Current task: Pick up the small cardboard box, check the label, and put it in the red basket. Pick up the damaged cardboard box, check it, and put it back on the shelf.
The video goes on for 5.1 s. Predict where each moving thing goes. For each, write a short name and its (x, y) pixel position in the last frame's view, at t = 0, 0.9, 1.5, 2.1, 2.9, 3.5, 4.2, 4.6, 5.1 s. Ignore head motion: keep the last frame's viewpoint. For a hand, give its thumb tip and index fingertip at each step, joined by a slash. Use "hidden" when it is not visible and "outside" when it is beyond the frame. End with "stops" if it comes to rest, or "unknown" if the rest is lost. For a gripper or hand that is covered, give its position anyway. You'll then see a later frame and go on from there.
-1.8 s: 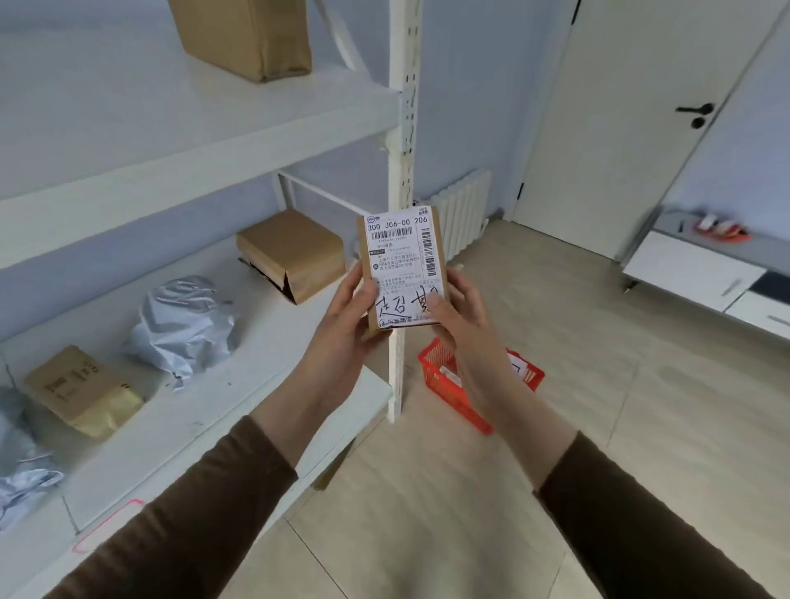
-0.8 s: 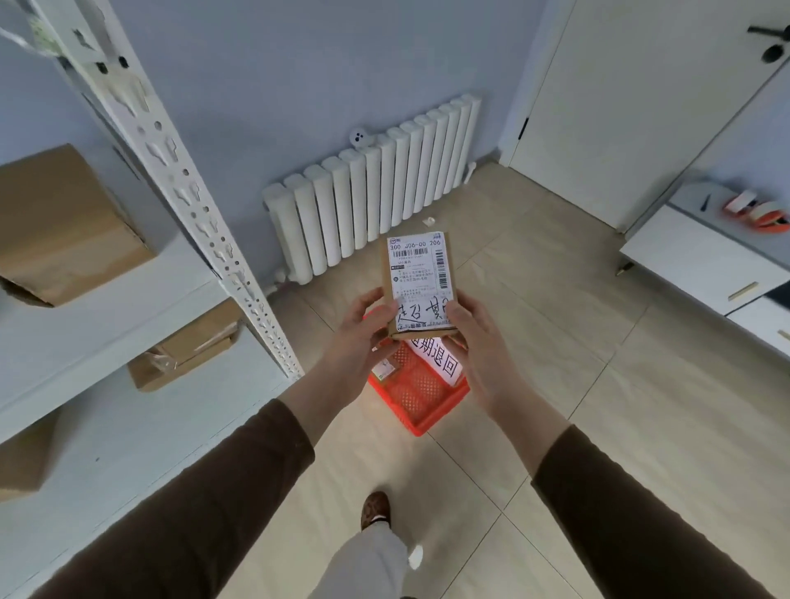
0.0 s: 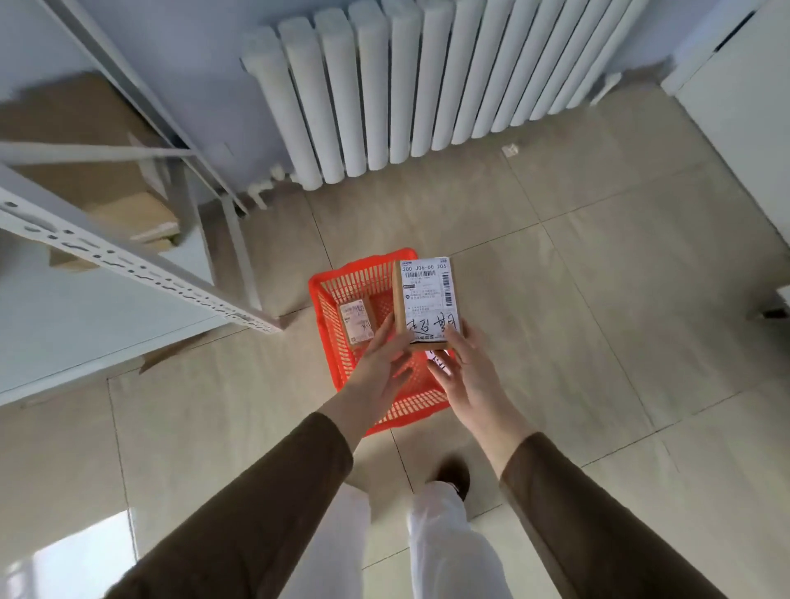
small flat box with handwritten label: (426, 301) (391, 315) (386, 309) stops
left hand: (417, 337)/(402, 315) (391, 330)/(401, 332) (386, 328)/(394, 330) (330, 310)/(338, 311) unknown
right hand: (438, 330)/(443, 318) (402, 324)/(397, 326) (393, 321)/(391, 323) (355, 295)/(353, 297) unknown

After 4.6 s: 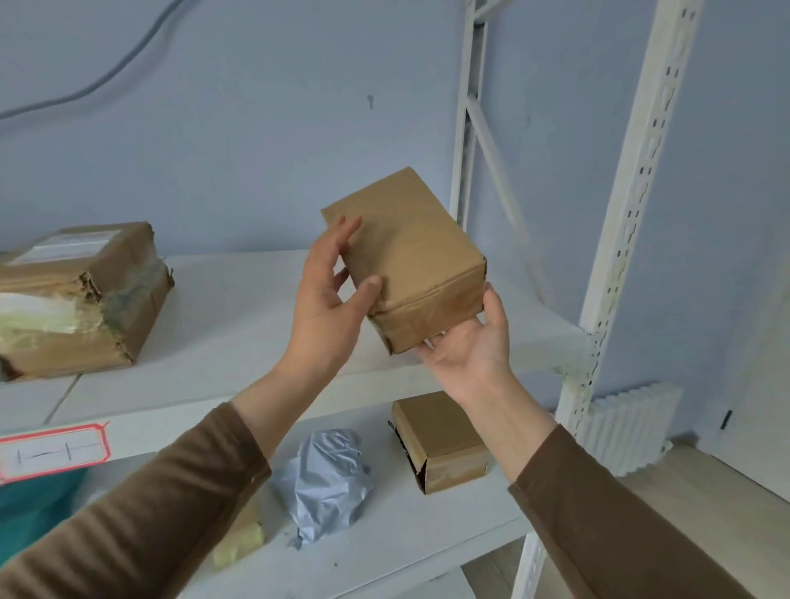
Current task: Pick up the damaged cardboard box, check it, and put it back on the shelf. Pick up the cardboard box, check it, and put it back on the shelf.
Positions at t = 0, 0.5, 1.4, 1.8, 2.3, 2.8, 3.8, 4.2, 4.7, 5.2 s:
dented taped cardboard box: (405, 259) (481, 289) (496, 341) (427, 335) (359, 301) (275, 277) (254, 288) stops
smooth brown cardboard box: (439, 441) (439, 441) (439, 441) (439, 441) (439, 441) (439, 441) (439, 441) (439, 441) (441, 441) (457, 509)
left hand: (374, 282)/(356, 224) (440, 320)/(438, 295) (525, 388)/(522, 374) (389, 373)/(433, 363) (309, 318)/(311, 322) (249, 261)/(257, 270) (445, 434)/(437, 393) (443, 457)/(421, 444) (436, 448)/(422, 452) (428, 498)/(430, 509)
right hand: (483, 284)/(439, 281) (592, 303)/(554, 297) (614, 454)/(590, 426) (554, 418)/(617, 311) (429, 293)/(424, 298) (312, 251)/(303, 261) (499, 401)/(491, 387) (495, 442)/(499, 426) (477, 448)/(485, 447) (506, 475)/(502, 490)

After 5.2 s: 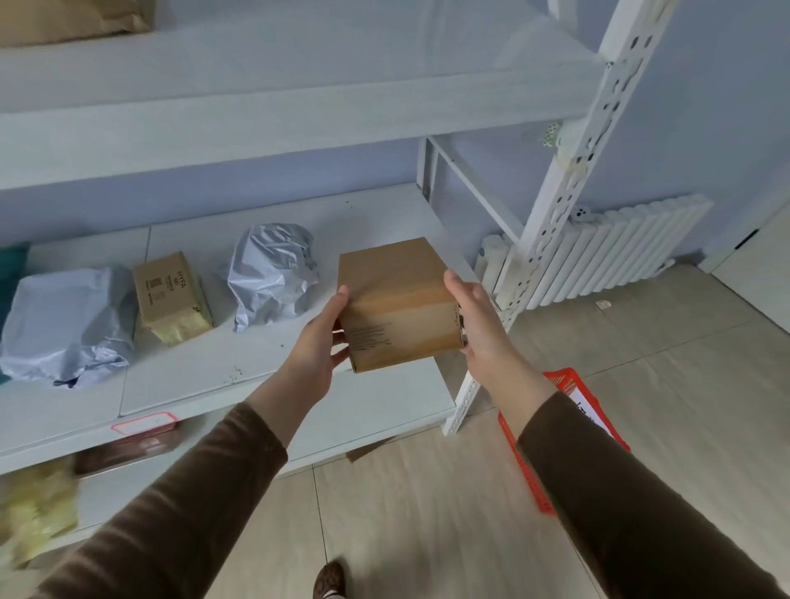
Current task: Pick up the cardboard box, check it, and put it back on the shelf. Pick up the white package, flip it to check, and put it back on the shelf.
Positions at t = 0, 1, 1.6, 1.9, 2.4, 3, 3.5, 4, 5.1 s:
smooth brown cardboard box: (399, 304) (401, 328) (349, 345) (349, 327) (394, 289) (407, 232) stops
crumpled rounded white package: (272, 273) (272, 273) (272, 273) (272, 273) (272, 273) (272, 273) (272, 273) (272, 273) (305, 360)
left hand: (349, 290)/(355, 301) (346, 423)/(327, 378) (279, 378)/(299, 380) (284, 382)/(320, 374) (348, 323)/(355, 315) (394, 237)/(388, 226) (387, 232)/(360, 225) (251, 261)/(232, 264) (240, 337)/(283, 330)
right hand: (445, 268)/(444, 285) (437, 424)/(446, 393) (415, 391)/(417, 346) (402, 371)/(428, 313) (421, 305)/(411, 299) (437, 237)/(426, 235) (434, 220)/(457, 208) (293, 261)/(319, 245) (356, 315)/(353, 335)

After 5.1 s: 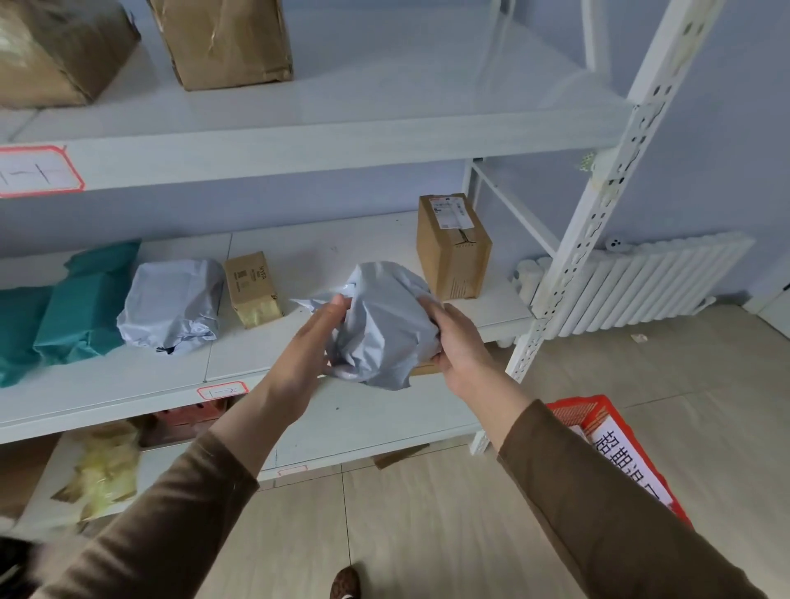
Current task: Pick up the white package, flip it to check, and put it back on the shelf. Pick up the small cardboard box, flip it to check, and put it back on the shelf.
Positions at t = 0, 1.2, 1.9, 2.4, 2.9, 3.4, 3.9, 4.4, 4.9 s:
crumpled rounded white package: (380, 325) (362, 317) (353, 285) (359, 262) stops
small box with yellow tape: (253, 289) (253, 289) (253, 289) (253, 289) (253, 289) (253, 287) (285, 298) (310, 320) (277, 332)
left hand: (341, 295)/(367, 297) (315, 311)/(353, 310) (341, 285)/(332, 275) (361, 257)/(335, 259) (299, 254)/(269, 236) (244, 295)/(247, 291) (243, 279)/(263, 292) (285, 345)/(284, 337) (252, 354)/(272, 348)
right hand: (421, 295)/(414, 314) (416, 290)/(412, 295) (363, 268)/(362, 284) (377, 264)/(378, 265) (318, 245)/(317, 224) (261, 288)/(267, 287) (294, 267)/(297, 282) (337, 333)/(329, 312) (286, 396)/(315, 313)

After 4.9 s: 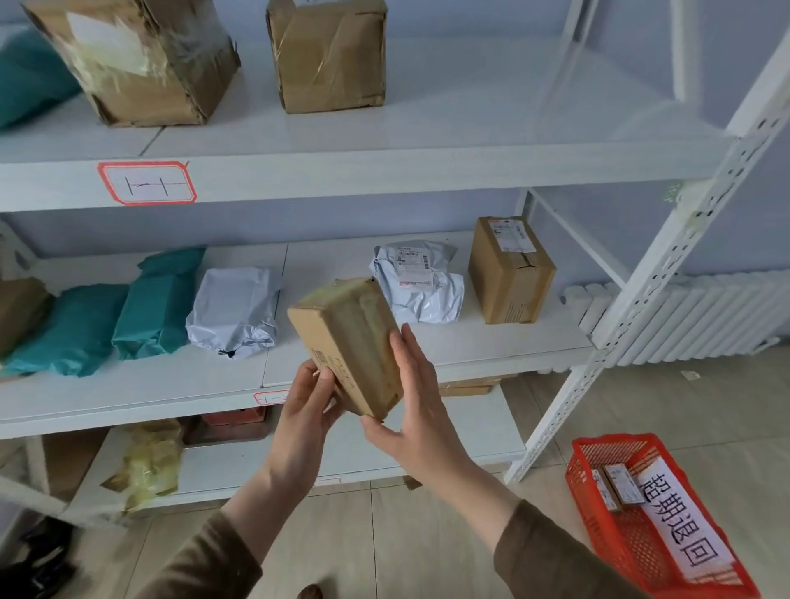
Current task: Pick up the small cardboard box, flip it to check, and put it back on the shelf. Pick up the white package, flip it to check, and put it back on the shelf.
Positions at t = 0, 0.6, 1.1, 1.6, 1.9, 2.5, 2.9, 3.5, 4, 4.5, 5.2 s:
small box with yellow tape: (351, 347) (324, 332) (331, 323) (326, 284) (328, 291) stops
rectangular white package: (233, 310) (233, 310) (233, 310) (233, 310) (233, 310) (233, 310) (231, 308) (188, 384) (192, 430) (183, 457) (153, 435)
left hand: (330, 367)/(345, 363) (297, 345)/(339, 340) (302, 335)/(326, 329) (311, 301)/(318, 286) (312, 306)/(317, 295) (201, 296)/(187, 282) (213, 314)/(212, 307) (153, 417)/(178, 384) (125, 447)/(183, 439) (165, 467)/(173, 445) (145, 463)/(181, 454)
right hand: (361, 412)/(395, 331) (318, 382)/(355, 323) (338, 330)/(338, 324) (333, 289)/(334, 298) (337, 301)/(328, 300) (254, 293)/(273, 278) (243, 304)/(247, 308) (248, 424)/(245, 404) (210, 445)/(220, 406) (226, 432)/(181, 447) (176, 473)/(203, 423)

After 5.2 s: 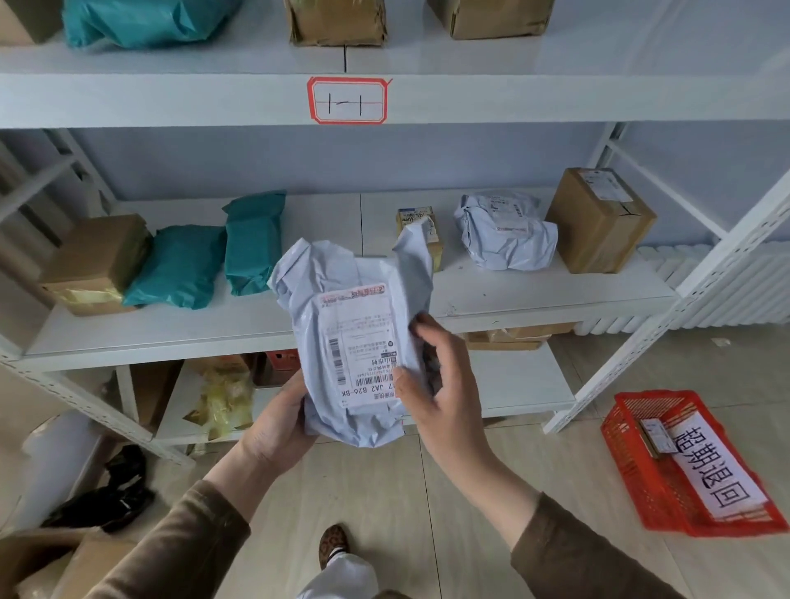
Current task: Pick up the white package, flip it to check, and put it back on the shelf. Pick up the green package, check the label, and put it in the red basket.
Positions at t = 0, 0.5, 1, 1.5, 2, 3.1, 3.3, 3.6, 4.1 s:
rectangular white package: (357, 337) (353, 311) (336, 224) (334, 230) (334, 230) (334, 230) (334, 230) (334, 230) hidden
long green package: (253, 242) (253, 242) (253, 242) (253, 242) (252, 241) (312, 364) (317, 355) (339, 360) (330, 338)
left hand: (325, 369)/(356, 363) (323, 316)/(332, 320) (334, 254)/(329, 244) (306, 242)/(290, 218) (246, 265)/(245, 265) (298, 431)/(297, 388) (313, 427)/(293, 378) (301, 377)/(300, 347) (296, 379)/(304, 358)
right hand: (398, 365)/(416, 324) (377, 334)/(396, 304) (356, 243)/(362, 243) (338, 238)/(347, 214) (261, 266)/(264, 266) (361, 421)/(359, 375) (363, 409)/(364, 365) (371, 384)/(339, 385) (355, 378)/(343, 376)

